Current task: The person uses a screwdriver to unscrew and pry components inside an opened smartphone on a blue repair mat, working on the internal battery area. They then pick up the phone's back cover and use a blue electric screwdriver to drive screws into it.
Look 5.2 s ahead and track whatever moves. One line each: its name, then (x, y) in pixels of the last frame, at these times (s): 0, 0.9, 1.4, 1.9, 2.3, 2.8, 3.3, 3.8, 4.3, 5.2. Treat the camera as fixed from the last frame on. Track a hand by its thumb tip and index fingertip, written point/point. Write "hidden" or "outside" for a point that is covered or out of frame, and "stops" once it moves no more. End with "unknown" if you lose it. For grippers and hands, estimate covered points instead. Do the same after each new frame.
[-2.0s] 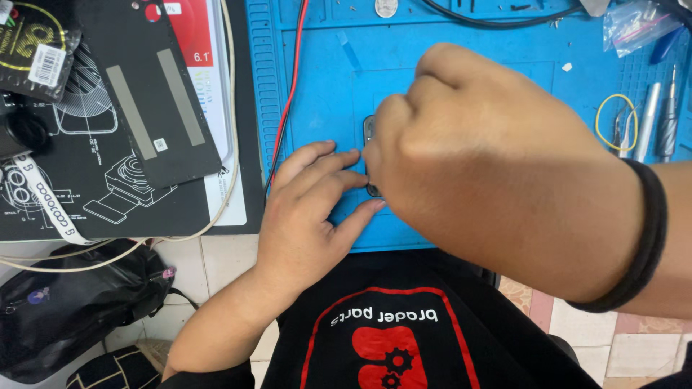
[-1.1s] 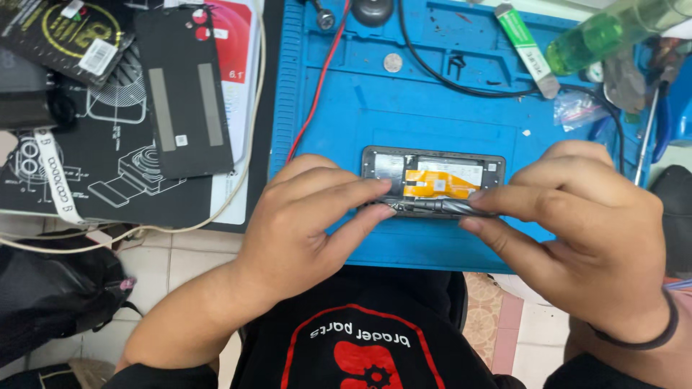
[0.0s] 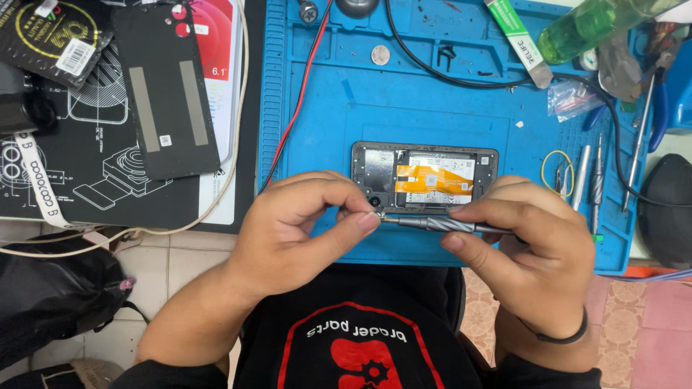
silver precision screwdriver: (446, 224) (446, 218) (441, 228) (433, 223) (405, 212) hidden hidden hidden hidden hidden
left hand: (375, 226)/(372, 211) (357, 223)/(356, 209) (366, 233)/(365, 219) (368, 228)/(342, 112) (366, 218)/(339, 111) (331, 204)/(313, 136) (315, 263)/(316, 216) (319, 256)/(321, 227) (326, 263)/(312, 243) (366, 221)/(345, 117)
right hand: (442, 240)/(463, 209) (452, 236)/(469, 214) (453, 245)/(474, 223) (464, 246)/(464, 223) (436, 231)/(426, 216) (446, 236)/(427, 218) (443, 232)/(424, 215) (445, 224)/(437, 213) (429, 230)/(449, 216) (427, 215)/(422, 206)

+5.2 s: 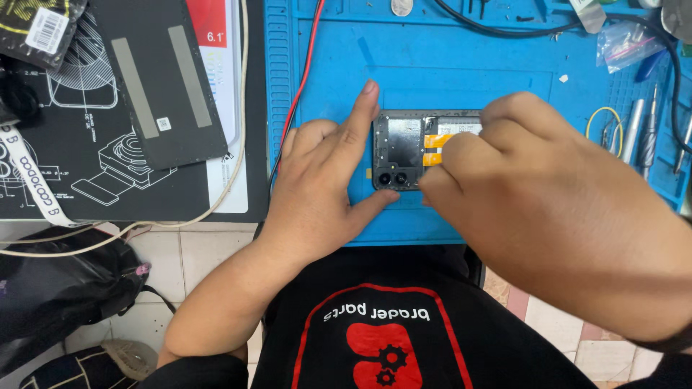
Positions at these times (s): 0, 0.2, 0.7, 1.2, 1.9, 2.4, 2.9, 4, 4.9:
silver precision screwdriver: hidden hidden (500, 175) (528, 207) (507, 217) (505, 219) (484, 174) hidden hidden
left hand: (392, 199)/(369, 83) (392, 199)/(375, 88) (407, 210)/(408, 168) (442, 230)/(445, 209) (422, 240)/(419, 226) (417, 237)/(417, 223) (393, 207)/(379, 116) (392, 195)/(385, 149) (379, 193)/(380, 131)
right hand: (468, 191)/(462, 182) (462, 200)/(465, 178) (504, 191)/(531, 154) (531, 225)/(557, 192) (514, 229)/(531, 207) (512, 237)/(538, 202) (493, 190)/(518, 166) (443, 174)/(457, 171) (441, 189)/(456, 178)

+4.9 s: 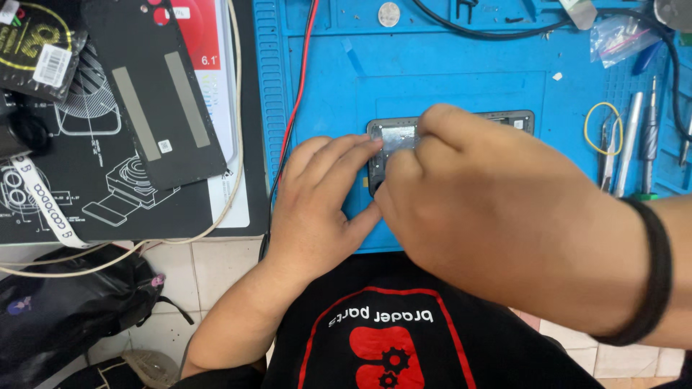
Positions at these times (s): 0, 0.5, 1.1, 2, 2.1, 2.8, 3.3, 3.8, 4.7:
silver precision screwdriver: hidden hidden (452, 205) (456, 234) (456, 235) (441, 195) hidden hidden hidden
left hand: (377, 201)/(374, 141) (386, 196)/(378, 144) (392, 226)/(387, 202) (391, 263)/(389, 247) (396, 266)/(392, 252) (387, 211)/(328, 114) (386, 204)/(334, 114) (366, 202)/(339, 113) (378, 202)/(331, 115)
right hand: (437, 195)/(450, 184) (418, 183)/(456, 179) (477, 229)/(478, 189) (467, 248)/(478, 219) (471, 245)/(475, 220) (472, 213)/(481, 198) (425, 195)/(444, 197) (415, 214)/(420, 210) (421, 209)/(424, 207)

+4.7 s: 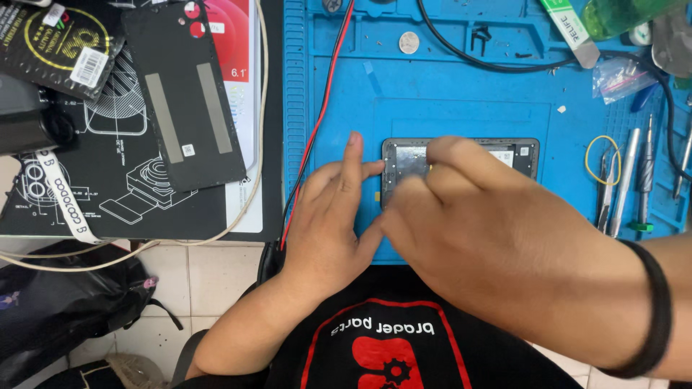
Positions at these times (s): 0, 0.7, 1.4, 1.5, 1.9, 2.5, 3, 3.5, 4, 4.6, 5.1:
black phone back cover: (184, 97) (184, 97) (158, 119) (144, 111) (131, 123) (180, 138) (144, 174) (106, 183) (209, 88) (247, 102) (245, 106)
blue electric screwdriver: outside outside outside outside outside outside outside (358, 113) (471, 245) (439, 247) (439, 246)
left hand: (386, 217)/(350, 133) (394, 215)/(343, 127) (209, 142)/(148, 103) (184, 133)/(162, 109) (178, 135)/(127, 99) (201, 139)/(116, 79) (165, 177)/(149, 138) (64, 218)/(78, 96) (120, 97)/(253, 51) (172, 96)/(300, 73) (176, 110)/(306, 69)
right hand: (431, 227)/(434, 225) (441, 215)/(458, 212) (455, 159)/(462, 134) (528, 201)/(544, 174) outside (591, 196)/(585, 178) outside unknown

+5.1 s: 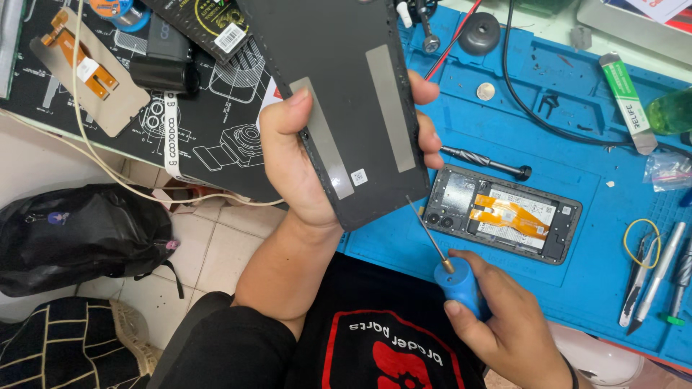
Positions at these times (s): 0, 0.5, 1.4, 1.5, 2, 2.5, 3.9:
black phone back cover: (346, 103) (343, 106) (370, 134) (347, 122) (346, 118) (363, 129) (395, 144)
blue electric screwdriver: (461, 287) (439, 297) (478, 256) (477, 269) (443, 284) (441, 283) (465, 304)
left hand: (299, 90)/(404, 86) (306, 103)/(403, 97) (322, 140)/(419, 104) (289, 130)/(394, 93) (275, 137)/(374, 94) (300, 152)/(389, 106) (382, 174)/(406, 76)
right hand: (446, 308)/(454, 256) (433, 313)/(438, 263) (477, 270)/(470, 204) (466, 284)/(472, 214) (432, 298)/(447, 242) (428, 298)/(445, 241) (464, 314)/(458, 248)

